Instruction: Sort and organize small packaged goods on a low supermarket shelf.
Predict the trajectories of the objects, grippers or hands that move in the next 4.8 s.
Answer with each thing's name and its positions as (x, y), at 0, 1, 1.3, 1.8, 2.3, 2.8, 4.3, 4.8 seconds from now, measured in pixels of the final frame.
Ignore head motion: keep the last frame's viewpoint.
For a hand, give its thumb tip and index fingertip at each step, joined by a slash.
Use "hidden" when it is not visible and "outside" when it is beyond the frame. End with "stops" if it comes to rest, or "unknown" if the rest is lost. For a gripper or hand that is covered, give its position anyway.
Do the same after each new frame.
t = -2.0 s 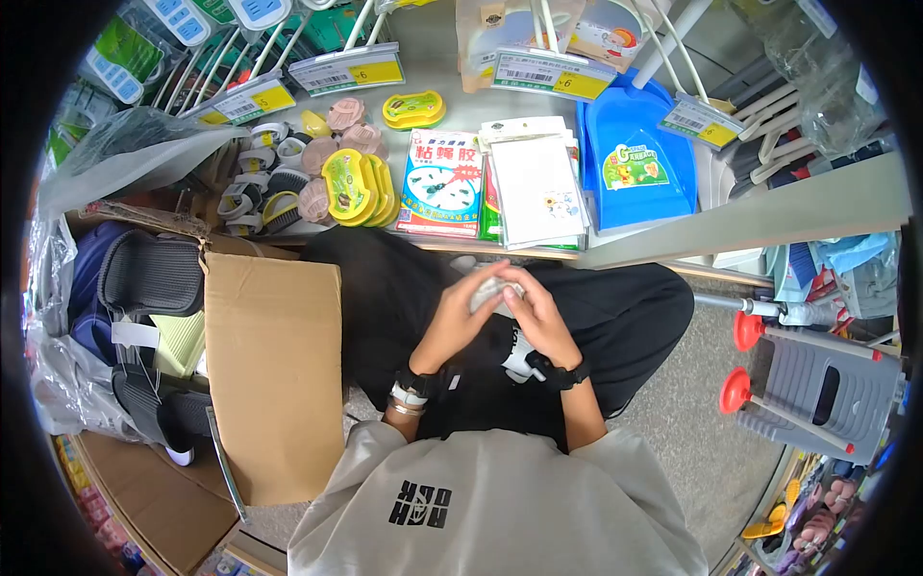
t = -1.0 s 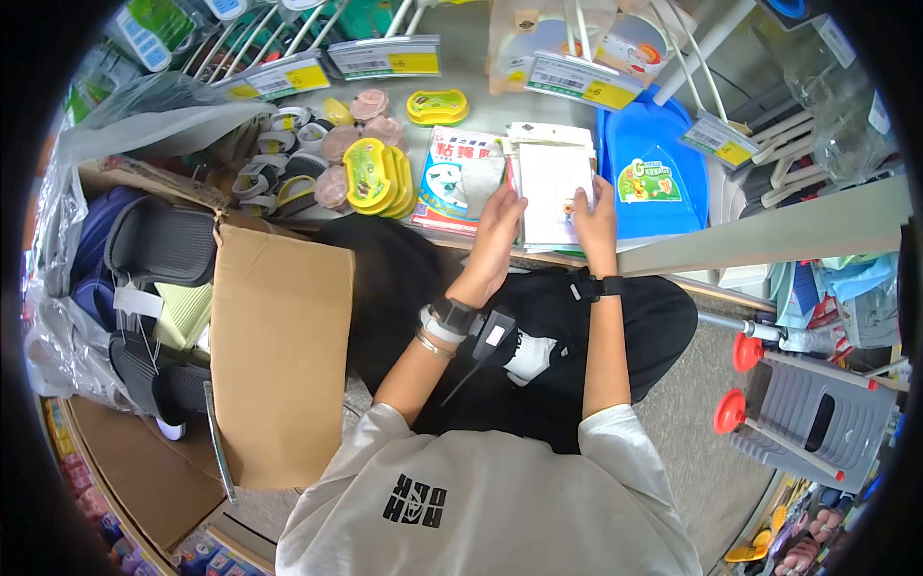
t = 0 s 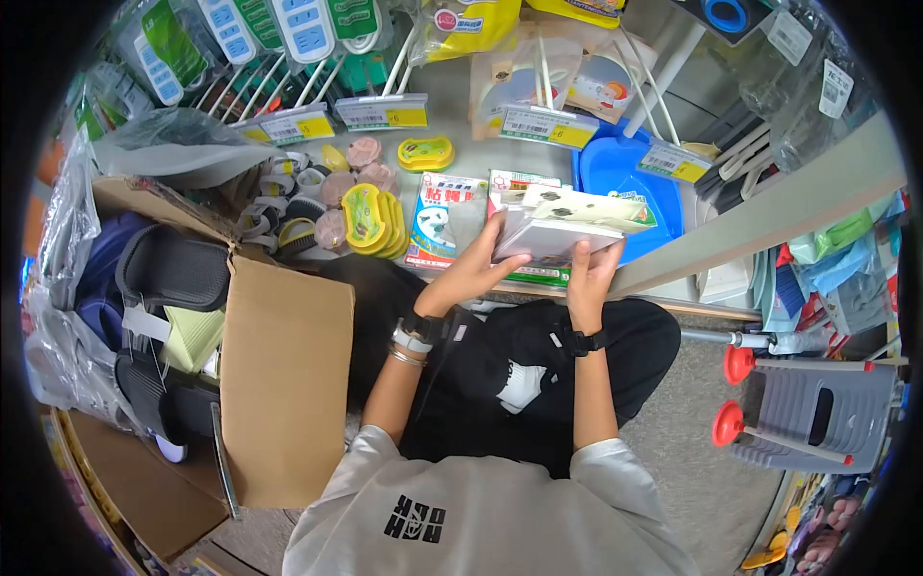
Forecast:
stack of white packets with cream header cards: (560, 230) (541, 231) (542, 223) (541, 228) (528, 222) (497, 218) (434, 203) (439, 209)
left hand: (528, 258)/(515, 208) (533, 239)/(528, 216) (545, 226)/(526, 187) (537, 240)/(521, 208) (522, 246)/(500, 218) (490, 234)/(474, 221) (419, 222)/(402, 210) (420, 221)/(400, 205)
right hand: (579, 239)/(605, 214) (555, 239)/(570, 215) (550, 229)/(574, 205) (558, 227)/(566, 213) (539, 236)/(560, 209) (507, 235)/(526, 221) (442, 236)/(458, 215) (453, 246)/(473, 226)

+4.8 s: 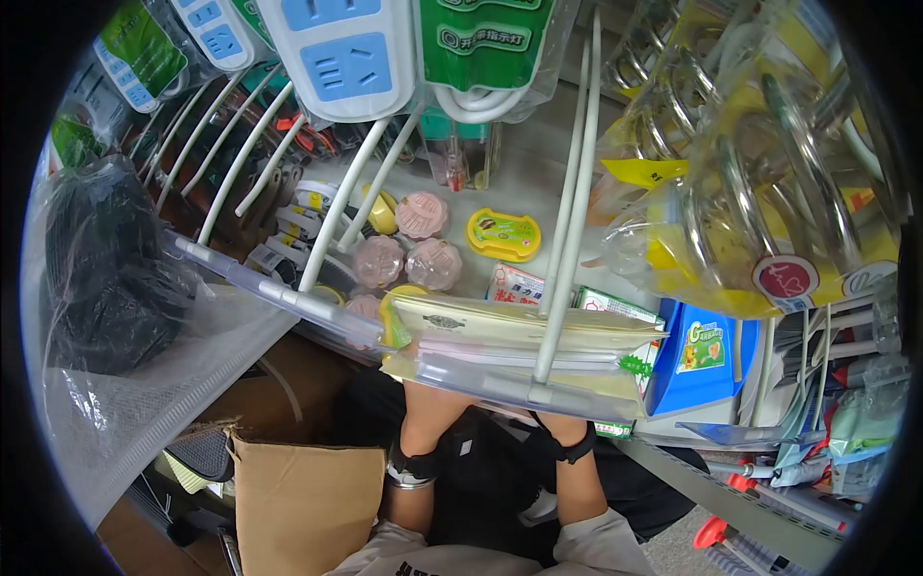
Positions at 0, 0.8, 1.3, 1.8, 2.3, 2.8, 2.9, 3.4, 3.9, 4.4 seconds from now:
stack of white packets with cream header cards: (516, 350) (536, 323) (535, 320) (570, 390) (558, 397) (531, 398) (531, 398) (532, 394) (540, 403) (532, 391)
left hand: (491, 372)/(468, 346) (512, 361)/(472, 319) (512, 372)/(469, 321) (544, 404)/(512, 359) (541, 406)/(525, 364) (520, 401)/(500, 378) (521, 402)/(500, 384) (519, 387)/(505, 383) (539, 357)/(534, 339) (506, 338)/(506, 312)
right hand: (517, 379)/(546, 355) (545, 348)/(589, 280) (591, 302)/(594, 295) (592, 413)/(625, 384) (566, 429)/(594, 403) (544, 416)/(558, 396) (547, 414)/(557, 396) (551, 397)/(555, 384) (579, 363)/(585, 357) (581, 350)/(587, 336)

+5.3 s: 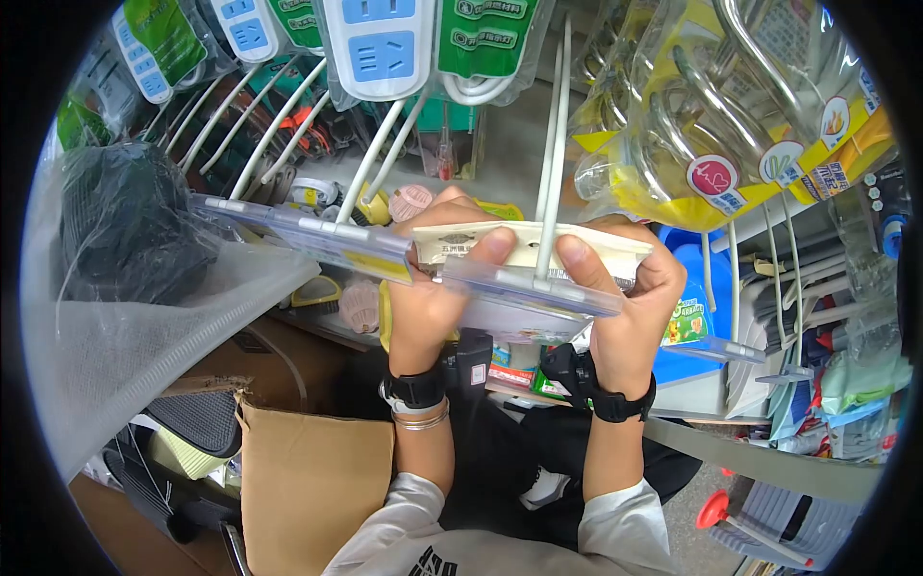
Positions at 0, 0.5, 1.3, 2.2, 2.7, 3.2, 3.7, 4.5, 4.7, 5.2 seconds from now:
stack of white packets with cream header cards: (526, 276) (533, 259) (530, 197) (507, 111) (539, 136) (570, 163) stops
stack of beige cartoon mirror pouches: (635, 202) (635, 202) (635, 202) (635, 202) (635, 202) (651, 188) (626, 172) (617, 198) (630, 249) (644, 332)
single beige cartoon mirror pouch: hidden hidden hidden hidden hidden (645, 189) (621, 174) (613, 202) (624, 256) (635, 341)
left hand: (514, 242)/(505, 233) (520, 205)/(501, 199) (538, 225)/(457, 168) (582, 140)/(564, 123) (585, 160)/(572, 130) (637, 203)/(597, 157) (612, 200)/(587, 153) (584, 236)/(578, 229) (595, 284)/(587, 251) (624, 363)/(606, 317)
right hand: (563, 248)/(574, 237) (563, 218)/(576, 203) (573, 326)/(602, 300) (574, 457)/(557, 446) stops

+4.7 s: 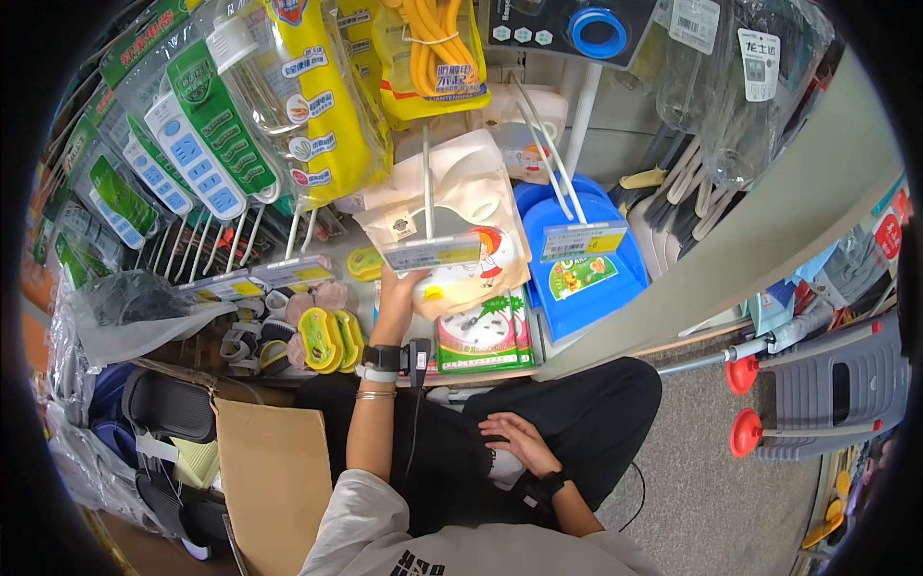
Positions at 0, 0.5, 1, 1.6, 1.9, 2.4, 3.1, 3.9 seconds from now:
white wiping cloth: hidden hidden hidden hidden hidden (405, 319) (481, 416) (487, 423)
stack of beige cartoon mirror pouches: (447, 230) (462, 281) (462, 332) (471, 312) stops
single beige cartoon mirror pouch: (447, 238) (458, 291) (458, 337) (469, 315) stops
left hand: (421, 267)/(414, 248) (431, 306)/(423, 283) (435, 351)/(432, 331) (435, 314)/(422, 302) (402, 328)/(386, 305) (409, 331)/(398, 313) (472, 426)/(456, 396) (474, 403)/(480, 391)

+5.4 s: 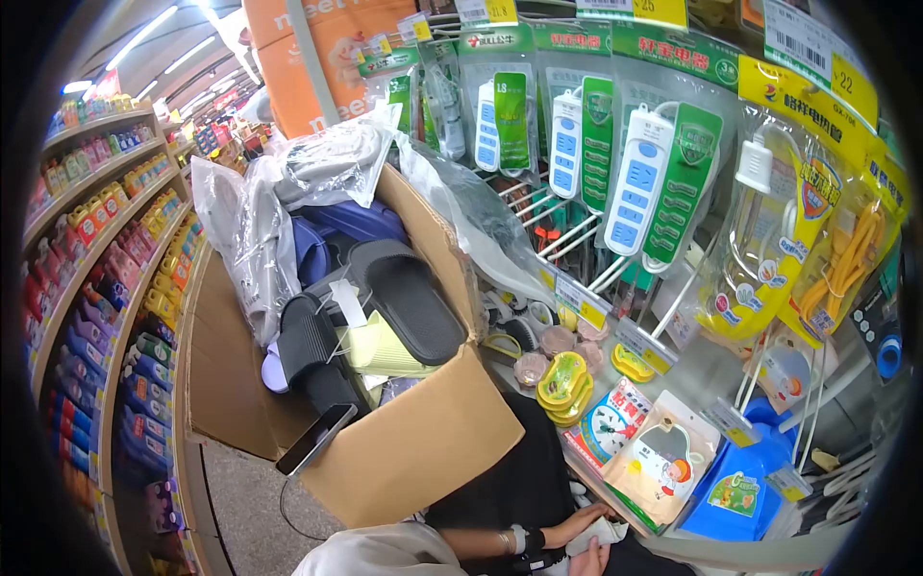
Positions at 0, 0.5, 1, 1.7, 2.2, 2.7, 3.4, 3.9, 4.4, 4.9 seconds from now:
white wiping cloth: (594, 536) (596, 536) (599, 536) (701, 499) (681, 448) (672, 461) (634, 548) outside outside (635, 575)
single beige cartoon mirror pouch: (663, 461) (663, 461) (663, 461) (663, 461) (663, 461) (663, 461) (655, 453) (659, 454) (645, 509) (621, 525)
left hand: (602, 510)/(611, 516) (603, 509)/(612, 516) (603, 506)/(611, 516) (608, 511)/(615, 517) (609, 525)/(612, 528) (645, 490)/(652, 473) (638, 444)/(632, 417) (665, 422)/(664, 410) (638, 492)/(639, 499) (619, 536)/(612, 532)
right hand: (594, 542)/(596, 532) (594, 541)/(594, 536) (595, 538)/(601, 523) (694, 507)/(706, 496) (686, 460)/(688, 434) (667, 479)/(675, 455) (632, 557)/(639, 542) outside outside/(652, 566) outside/(647, 564)

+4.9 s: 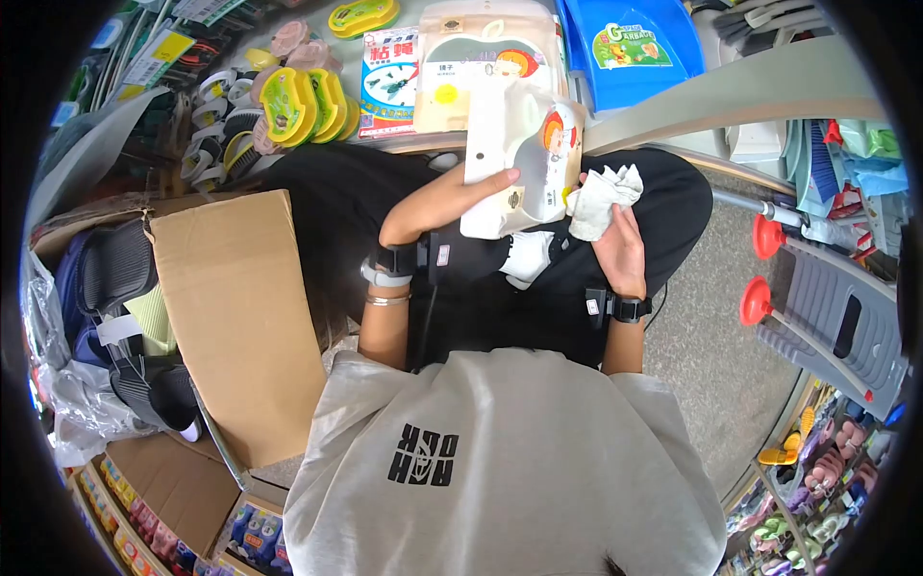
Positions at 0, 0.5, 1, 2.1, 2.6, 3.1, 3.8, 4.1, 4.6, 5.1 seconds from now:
white wiping cloth: (603, 199) (526, 210) (563, 168) (486, 210) (562, 175) (452, 222) (492, 245) (476, 222) (498, 198) (553, 166)
single beige cartoon mirror pouch: (522, 158) (497, 196) (493, 207) (491, 206) (487, 209) (484, 204) (504, 211) (500, 210) (502, 214) (501, 220)
left hand: (521, 175)/(517, 175) (472, 226)/(473, 240) (472, 235)/(470, 240) (473, 237)/(468, 264) (472, 234)/(474, 251) (437, 220)/(470, 230) (477, 231)/(479, 264) (470, 227)/(476, 260) (476, 233)/(478, 266) (479, 238)/(476, 269)
right hand: (618, 203)/(603, 176) (537, 219)/(541, 204) (564, 177)/(573, 169) (488, 229)/(491, 208) (564, 197)/(566, 180) (459, 238)/(459, 221) (500, 259)/(502, 250) (487, 247)/(488, 238) (503, 213)/(505, 201) (563, 178)/(560, 161)

